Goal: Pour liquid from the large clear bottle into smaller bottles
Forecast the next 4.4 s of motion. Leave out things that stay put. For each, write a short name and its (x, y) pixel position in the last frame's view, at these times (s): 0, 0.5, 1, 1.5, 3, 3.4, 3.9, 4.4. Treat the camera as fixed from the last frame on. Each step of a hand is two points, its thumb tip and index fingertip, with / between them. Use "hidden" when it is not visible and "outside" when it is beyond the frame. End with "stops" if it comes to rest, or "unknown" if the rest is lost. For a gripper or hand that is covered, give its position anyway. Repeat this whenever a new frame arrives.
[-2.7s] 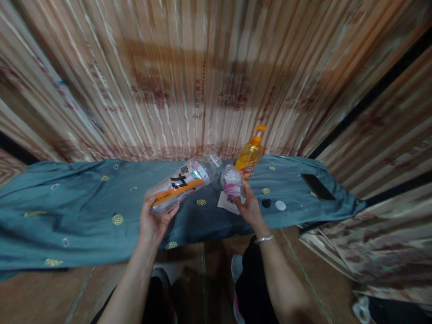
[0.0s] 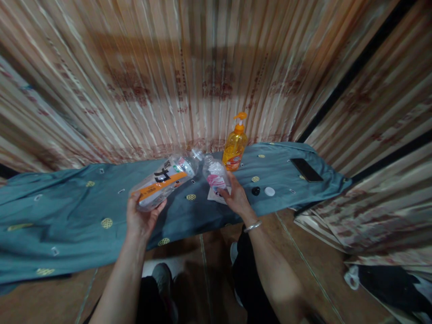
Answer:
large clear bottle with orange and silver label: (165, 182) (166, 182) (165, 183) (162, 181) (161, 178) (161, 179) (159, 178) (157, 177)
left hand: (142, 191)/(145, 186) (144, 191)/(146, 185) (144, 189)/(145, 184) (140, 189)/(142, 183) (145, 192)/(141, 181) (145, 191)/(140, 180) (142, 189)/(137, 180) (141, 188)/(135, 179)

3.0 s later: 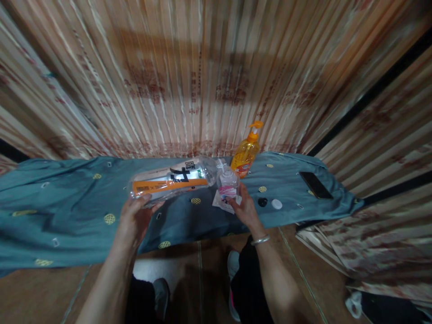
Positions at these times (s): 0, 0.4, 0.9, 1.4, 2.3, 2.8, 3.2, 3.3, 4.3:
large clear bottle with orange and silver label: (171, 180) (171, 181) (170, 179) (168, 179) (163, 179) stops
left hand: (155, 193)/(151, 180) (155, 192)/(150, 179) (153, 190)/(147, 179) (152, 189)/(145, 178) (147, 189)/(136, 174) (147, 187)/(138, 173) (146, 185)/(138, 172) (146, 185)/(136, 172) (147, 184)/(138, 178)

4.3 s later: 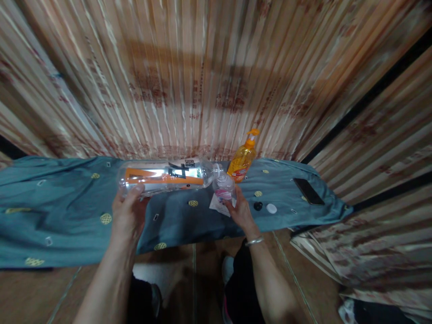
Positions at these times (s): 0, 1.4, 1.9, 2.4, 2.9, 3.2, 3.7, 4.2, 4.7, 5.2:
left hand: (149, 183)/(140, 177) (149, 183)/(139, 171) (150, 183)/(139, 170) (150, 184)/(140, 175) (150, 183)/(139, 169) stops

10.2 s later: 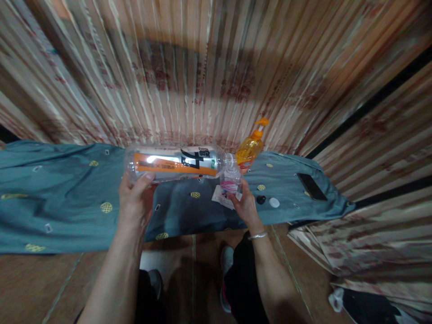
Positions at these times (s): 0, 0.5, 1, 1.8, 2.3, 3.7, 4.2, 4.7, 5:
left hand: (159, 171)/(145, 156) (160, 171)/(147, 159) (158, 172)/(143, 154) (158, 172)/(143, 156) (154, 171)/(139, 160) stops

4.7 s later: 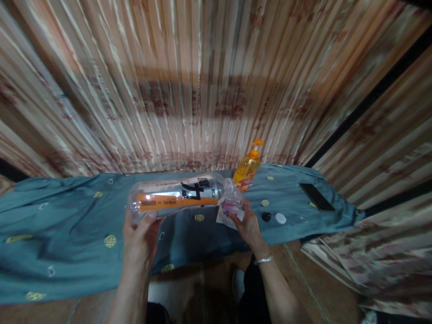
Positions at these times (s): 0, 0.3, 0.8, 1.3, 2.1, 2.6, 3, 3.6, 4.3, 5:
left hand: (160, 206)/(145, 191) (160, 206)/(144, 192) (160, 208)/(145, 194) (163, 210)/(150, 197) (160, 212)/(149, 203) (160, 212)/(149, 201) (161, 212)/(148, 200) (161, 213)/(149, 203) (161, 213)/(146, 196) (160, 213)/(149, 203)

